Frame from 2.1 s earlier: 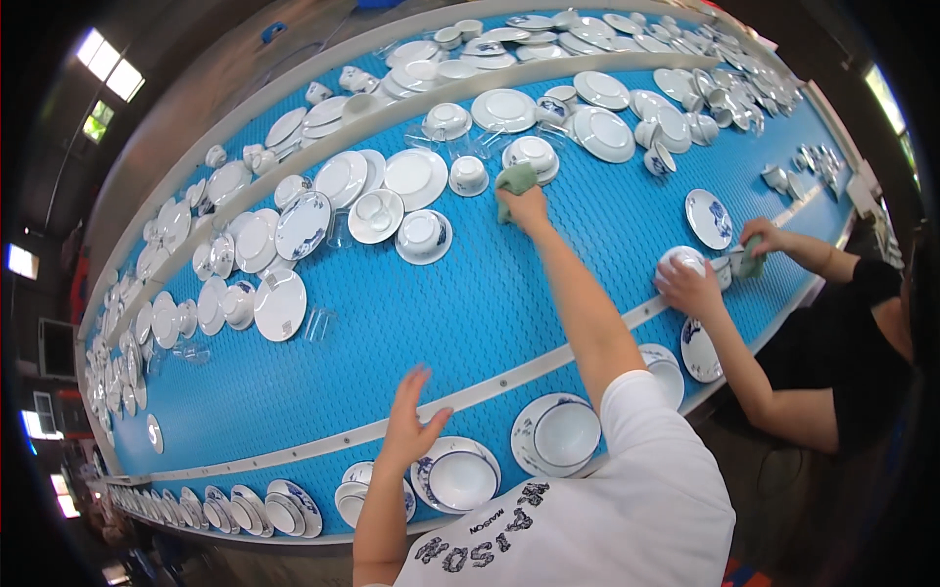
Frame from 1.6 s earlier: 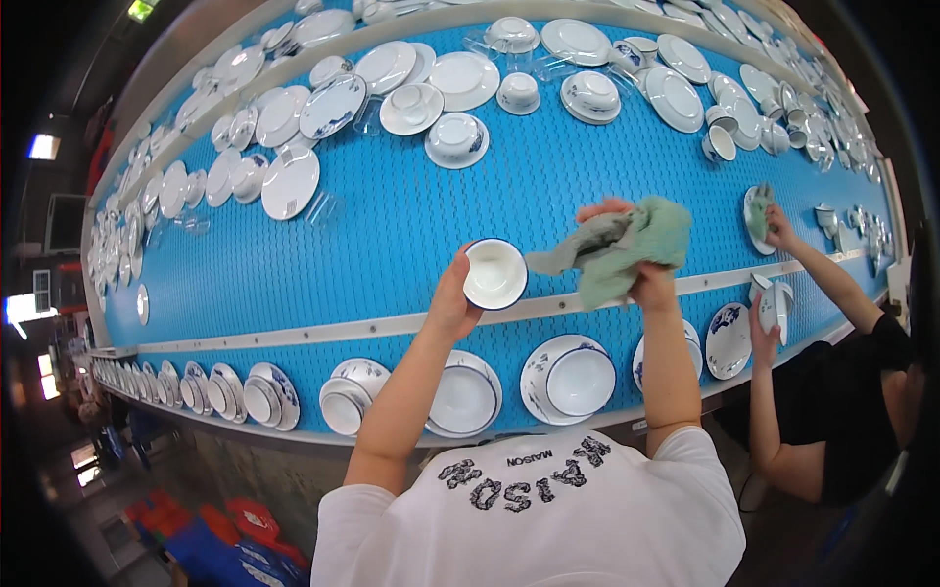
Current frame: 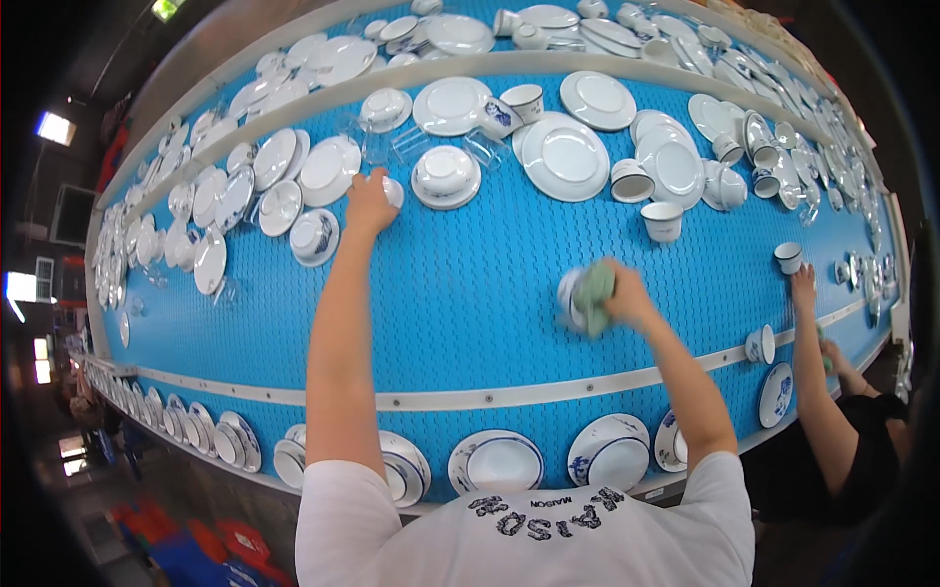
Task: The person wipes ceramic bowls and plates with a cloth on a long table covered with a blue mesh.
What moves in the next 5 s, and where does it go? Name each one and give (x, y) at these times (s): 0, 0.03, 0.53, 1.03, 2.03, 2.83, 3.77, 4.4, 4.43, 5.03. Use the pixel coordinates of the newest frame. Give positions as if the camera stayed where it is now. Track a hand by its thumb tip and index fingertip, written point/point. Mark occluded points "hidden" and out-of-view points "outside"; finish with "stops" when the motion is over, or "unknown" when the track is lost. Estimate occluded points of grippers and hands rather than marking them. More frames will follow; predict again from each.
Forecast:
green cloth: (593, 295) (592, 320) (593, 398) (705, 399) (670, 299) (817, 366) hidden (833, 337) (829, 338) (884, 321)
small blue-rimmed bowl: (574, 298) (568, 326) (583, 445) stops
small blue-rimmed bowl: (388, 192) (394, 201) (513, 356) (656, 404) (694, 407) stops
small blue-rimmed bowl: (632, 181) (632, 181) (632, 181) (632, 181) (568, 161) hidden hidden hidden hidden hidden
blue-patterned bowl: hidden hidden hidden hidden (588, 290) (723, 369) (717, 392) stops
blue-patterned bowl: (662, 222) (662, 222) (662, 222) (662, 222) (676, 244) (786, 297) (815, 338) (812, 353) stops
small blue-rimmed bowl: hidden hidden hidden hidden hidden (785, 337) (785, 337) (781, 331) (777, 331) (854, 326)
left hand: (390, 216)/(374, 171) (396, 222)/(379, 178) (488, 312)/(532, 336) (698, 367)/(689, 328) (552, 195)/(558, 180) (817, 346)/(806, 345) (866, 348)/(866, 320) (842, 326)/(849, 298) (845, 325)/(852, 297) (863, 299)/(859, 301)
right hand: (594, 300)/(590, 276) (589, 328)/(584, 302) (585, 384)/(592, 334) (684, 423)/(676, 390) (683, 288)/(676, 281) (807, 356)/(811, 330) (855, 334)/(851, 327) (836, 325)/(835, 315) (832, 324)/(830, 317) (883, 324)/(886, 312)

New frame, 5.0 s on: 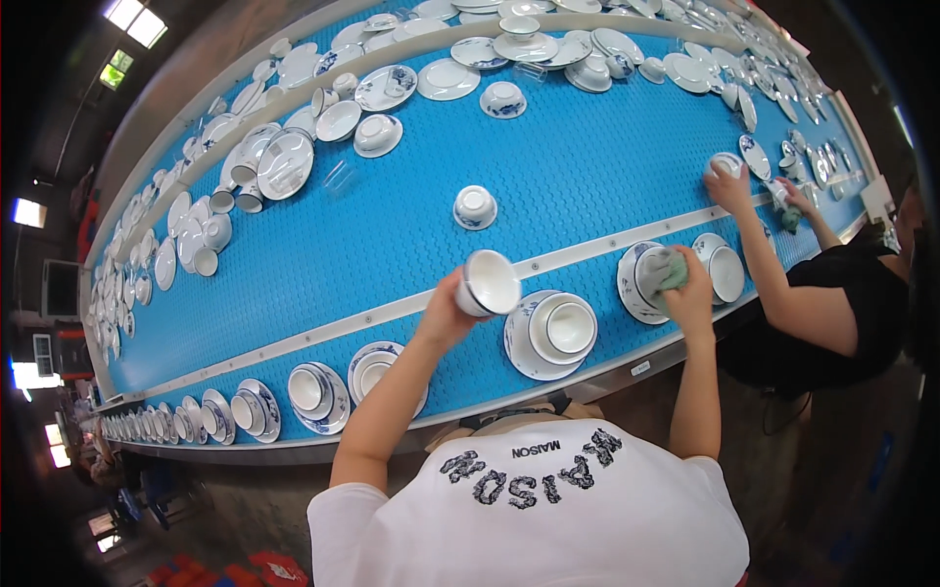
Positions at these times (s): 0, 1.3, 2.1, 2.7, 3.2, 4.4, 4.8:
green cloth: (664, 274) (763, 265) (720, 261) (798, 239) (782, 184) (803, 215) (829, 175)
blue-patterned bowl: (488, 283) (742, 261) (763, 243) stops
small blue-rimmed bowl: (651, 274) (677, 270) (677, 270) (677, 270) (678, 292) (615, 311) (615, 311)
blue-patterned bowl: (474, 207) (454, 219) (671, 237) (773, 227) (779, 239) stops
blue-patterned bowl: hidden hidden (768, 185) (768, 185) (768, 185) (729, 181) (765, 197)
left hand: (459, 264)/(489, 262) (471, 230)/(458, 197) (720, 217)/(702, 198) (762, 240)/(751, 209) (752, 258)/(734, 242) (778, 161)/(774, 158) (790, 157)/(802, 167)
right hand: (662, 282)/(671, 253) (770, 262)/(773, 252) (702, 225)/(695, 212) (805, 220)/(801, 217) (793, 181)/(797, 178) (804, 211)/(797, 197) (824, 178)/(832, 159)

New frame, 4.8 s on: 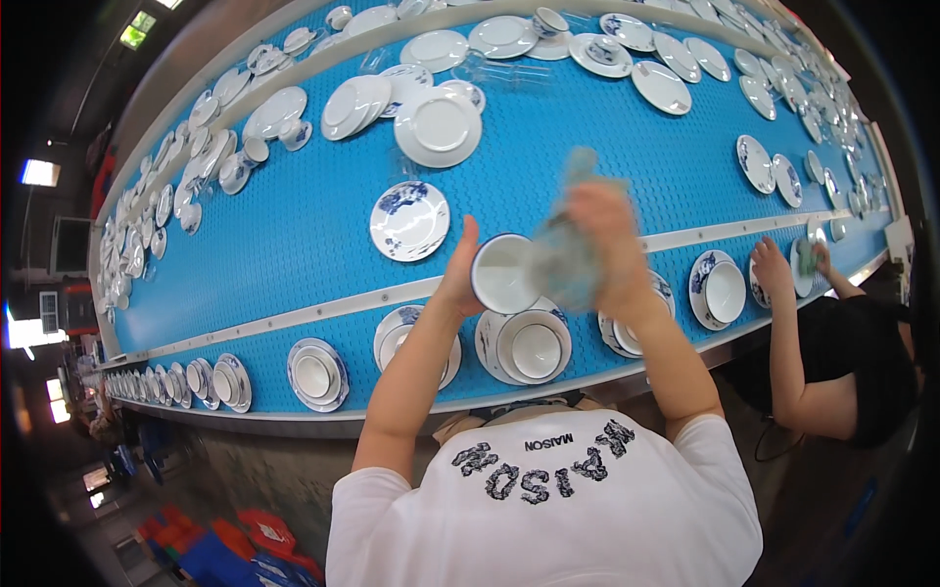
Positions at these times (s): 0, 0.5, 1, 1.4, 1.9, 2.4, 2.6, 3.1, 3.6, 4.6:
green cloth: (566, 252) (626, 255) (748, 293) (759, 266) (759, 249) (775, 232) (790, 255) (816, 260) (837, 284) (842, 283)
blue-patterned bowl: (507, 273) (578, 240) (733, 271) (762, 262) (762, 262) hidden hidden hidden hidden hidden
small blue-rimmed bowl: (597, 198) (597, 198) (597, 198) (696, 219) (756, 254) (774, 204) (793, 231) (806, 244) (819, 274) hidden
blue-patterned bowl: hidden (604, 52) (604, 52) (604, 52) (604, 52) (604, 52) (604, 52) (592, 51) (772, 180) (862, 250)
left hand: (462, 217)/(514, 230) (624, 257)/(593, 213) (634, 256)/(617, 192) (687, 248)/(692, 207) (741, 219)/(742, 232) (723, 146)/(709, 108) (591, 50)/(549, 22) (575, 61)/(540, 51) (730, 155)/(743, 166) (864, 264)/(858, 234)
right hand: (563, 258)/(572, 207) (612, 240)/(616, 215) (752, 263)/(746, 255) (767, 250)/(761, 238) (759, 231)/(759, 223) (773, 206)/(768, 197) (799, 219)/(786, 218) (812, 245)/(812, 236) (831, 280)/(835, 267) (848, 238)/(838, 230)

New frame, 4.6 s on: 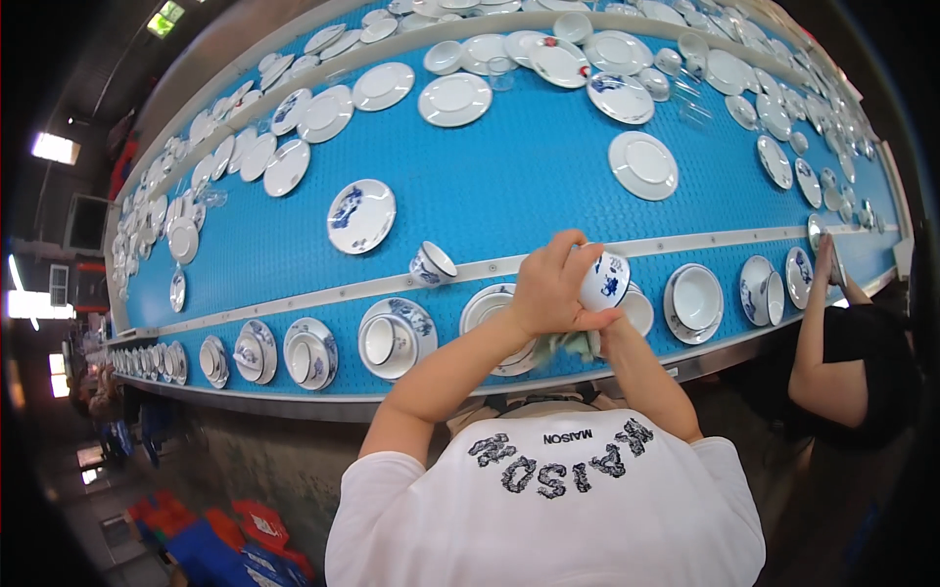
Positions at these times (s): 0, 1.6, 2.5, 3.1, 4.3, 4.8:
green cloth: (570, 345) (752, 210) (822, 285) (848, 253) (844, 249) (837, 237)
blue-patterned bowl: (602, 280) (748, 287) hidden hidden hidden hidden
blue-patterned bowl: (432, 264) (747, 243) (820, 265) (835, 260) hidden hidden
small blue-rimmed bowl: hidden (817, 208) (817, 208) (792, 222) (824, 238) (788, 285)
blue floral plate: (774, 161) (774, 161) (774, 161) (774, 161) (774, 161) (823, 231)
left hand: (610, 310)/(587, 250) (731, 212)/(723, 211) (801, 250)/(810, 215) (793, 224)/(783, 208) (822, 217)/(809, 187) (842, 265)/(831, 246)
right hand: (588, 259)/(572, 249) (754, 225)/(751, 207) (819, 277)/(819, 269) (845, 246)/(843, 231) (841, 236)/(840, 227) (839, 239)/(841, 226)

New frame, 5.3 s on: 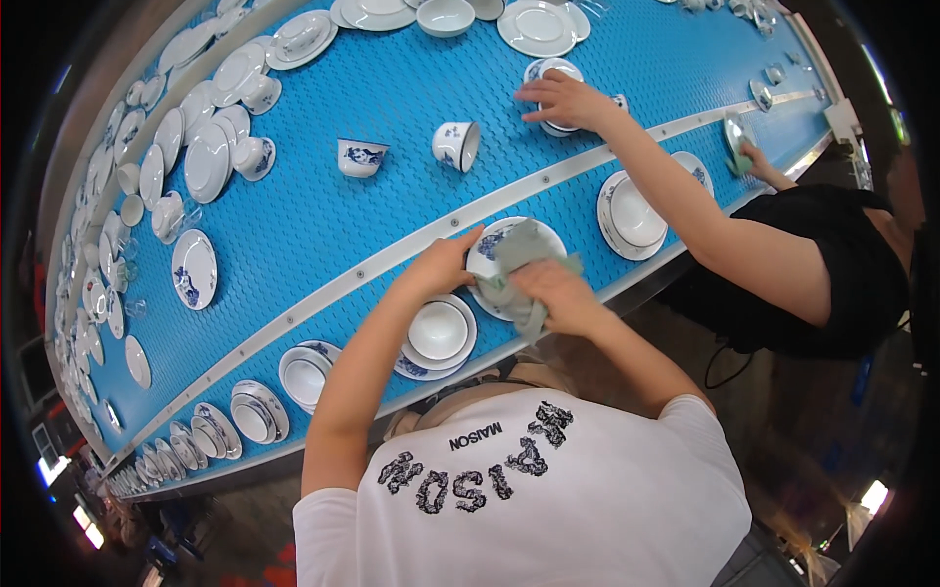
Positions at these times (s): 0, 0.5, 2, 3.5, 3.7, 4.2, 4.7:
green cloth: (521, 271) (618, 292) (583, 138) (701, 109) (739, 117) (744, 157) (771, 126)
blue floral plate: (514, 264) (590, 239) stops
white ceramic bowl: hidden hidden (274, 126) (572, 244) stops
blue-patterned bowl: hidden hidden (567, 181) (623, 147) (648, 142) (668, 192) (668, 194)
blue-patterned bowl: hidden hidden hidden (643, 104) (643, 104) (643, 104) (710, 104)
left hand: (471, 281)/(481, 226) (449, 235)/(439, 186) (248, 115)/(260, 98) (728, 132)/(712, 105) (750, 143)/(730, 106) (679, 121)/(659, 89) (702, 98)/(687, 96)
right hand: (536, 304)/(513, 267) (632, 295)/(620, 283) (572, 141)/(575, 127) (689, 124)/(685, 113) (726, 119)/(729, 110) (742, 161)/(735, 146) (774, 121)/(768, 103)

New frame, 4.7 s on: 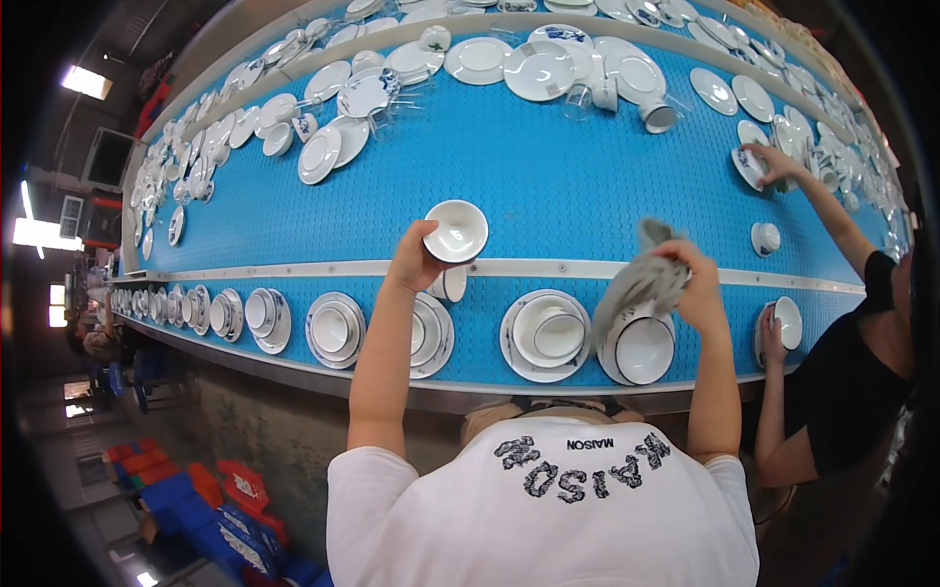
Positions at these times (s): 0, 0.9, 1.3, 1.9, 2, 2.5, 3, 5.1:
green cloth: (639, 291) (706, 240) (753, 263) (788, 306) (794, 302) (799, 289) (808, 300) (876, 299)
blue-patterned bowl: (455, 232) (708, 255) (752, 264) (762, 264) (769, 268) (805, 304) (776, 345) hidden
small blue-rimmed bowl: (451, 283) (451, 283) (451, 283) (451, 283) (451, 283) (451, 283) (457, 278) (808, 296)
left hand: (434, 223)/(457, 217) (720, 296)/(691, 232) (768, 313)/(749, 247) (733, 239)/(744, 241) (742, 245)/(750, 245) (810, 315)/(808, 289) (598, 271)/(574, 254) (832, 218)/(829, 204)
right hand: (655, 284)/(654, 246) (702, 253)/(709, 237) (737, 261)/(745, 251) (784, 312)/(773, 297) (788, 309)/(780, 294) (784, 298)/(783, 285) (803, 317)/(801, 297) (878, 286)/(870, 275)

